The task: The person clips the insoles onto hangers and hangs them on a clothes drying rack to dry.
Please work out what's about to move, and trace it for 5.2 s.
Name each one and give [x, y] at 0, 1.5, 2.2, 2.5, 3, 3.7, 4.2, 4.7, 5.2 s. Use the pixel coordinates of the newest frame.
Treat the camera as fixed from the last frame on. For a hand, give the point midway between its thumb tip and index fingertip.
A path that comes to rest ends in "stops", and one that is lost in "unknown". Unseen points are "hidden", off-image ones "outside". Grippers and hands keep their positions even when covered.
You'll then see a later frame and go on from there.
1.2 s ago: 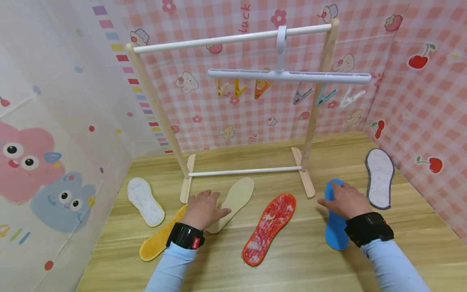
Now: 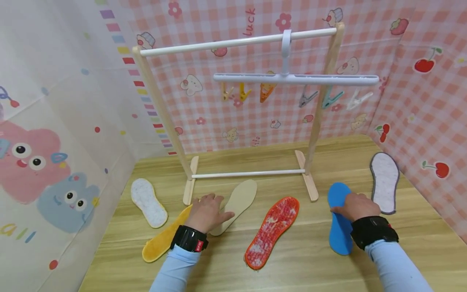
blue insole with beige underside: [339, 219] [340, 215] [341, 207] [338, 199] [326, 187] [305, 178] [291, 172] [281, 167] [273, 164]
left hand: [227, 204] [227, 204] [227, 205] [227, 204] [226, 201] [225, 193] [223, 179] [223, 160] [219, 140]
right hand: [336, 204] [338, 196] [337, 187] [333, 179] [324, 171] [304, 168] [290, 163] [280, 159] [273, 156]

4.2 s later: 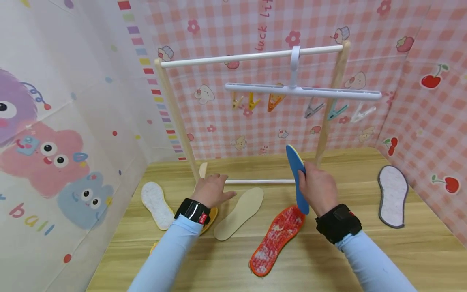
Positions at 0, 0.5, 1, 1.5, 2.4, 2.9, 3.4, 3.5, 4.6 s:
blue insole with beige underside: [298, 178] [289, 173] [280, 171] [273, 168] [262, 161] [260, 155] [258, 153] [257, 152] [251, 142]
left hand: [231, 184] [231, 165] [229, 146] [232, 126] [239, 111] [239, 106] [240, 103] [240, 103] [238, 107]
right hand: [297, 171] [287, 166] [280, 163] [272, 161] [261, 153] [259, 148] [257, 145] [256, 144] [250, 142]

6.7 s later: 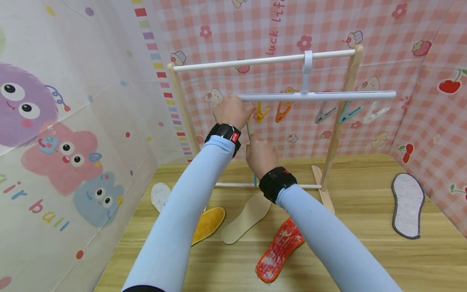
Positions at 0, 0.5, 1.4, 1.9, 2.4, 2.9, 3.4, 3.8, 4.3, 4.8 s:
blue insole with beige underside: [251, 146] [242, 152] [220, 148] [227, 145] [232, 141] stops
lavender hanger with colorful clips: [309, 97] [299, 96] [275, 96] [279, 95] stops
left hand: [245, 111] [237, 110] [222, 105] [219, 116] [224, 133] [224, 149] [228, 164] [232, 182] [230, 201] [228, 208]
right hand: [248, 143] [246, 149] [258, 158] [271, 162] [280, 169] [286, 173] [290, 177] [294, 182] [304, 193] [333, 196]

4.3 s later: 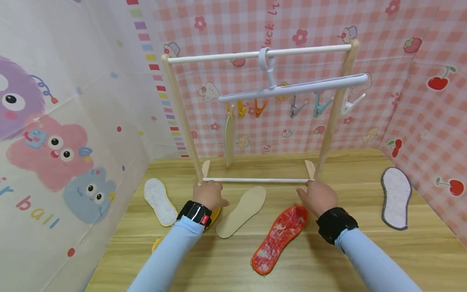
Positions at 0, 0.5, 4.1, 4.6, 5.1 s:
gray insole with dark trim: [396, 198] [396, 198] hidden hidden [376, 172]
left hand: [225, 196] [223, 203] [227, 209] stops
right hand: [298, 187] [326, 190] unknown

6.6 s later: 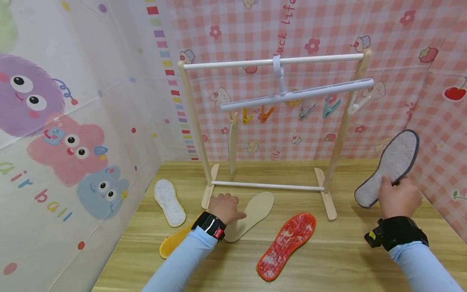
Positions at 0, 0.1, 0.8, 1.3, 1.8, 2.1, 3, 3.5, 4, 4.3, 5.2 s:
gray insole with dark trim: [389, 169] [388, 169] [365, 176] [342, 177] [322, 176] [312, 174] [290, 170] [281, 169] [277, 165] [275, 164] [272, 162]
left hand: [239, 209] [239, 208] [238, 203] [237, 197] [238, 187] [239, 174] [243, 141] [243, 128] [246, 121] [247, 122] [250, 120]
right hand: [381, 178] [380, 179] [356, 184] [336, 186] [318, 183] [309, 181] [288, 176] [280, 177] [276, 174] [274, 172] [270, 168]

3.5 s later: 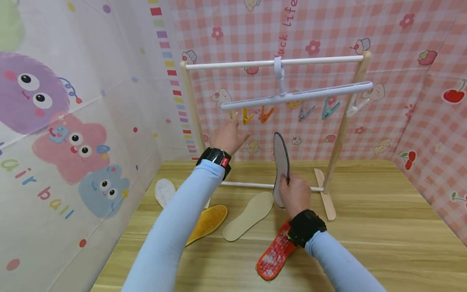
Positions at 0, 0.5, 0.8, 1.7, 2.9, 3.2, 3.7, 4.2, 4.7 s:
gray insole with dark trim: [281, 169] [277, 165] [275, 164] [272, 162] [268, 163] [266, 162] [266, 161] [260, 158] [255, 155]
left hand: [243, 128] [247, 121] stops
right hand: [280, 177] [276, 174] [274, 172] [270, 168] [266, 170] [266, 170] [266, 169] [261, 167] [255, 168]

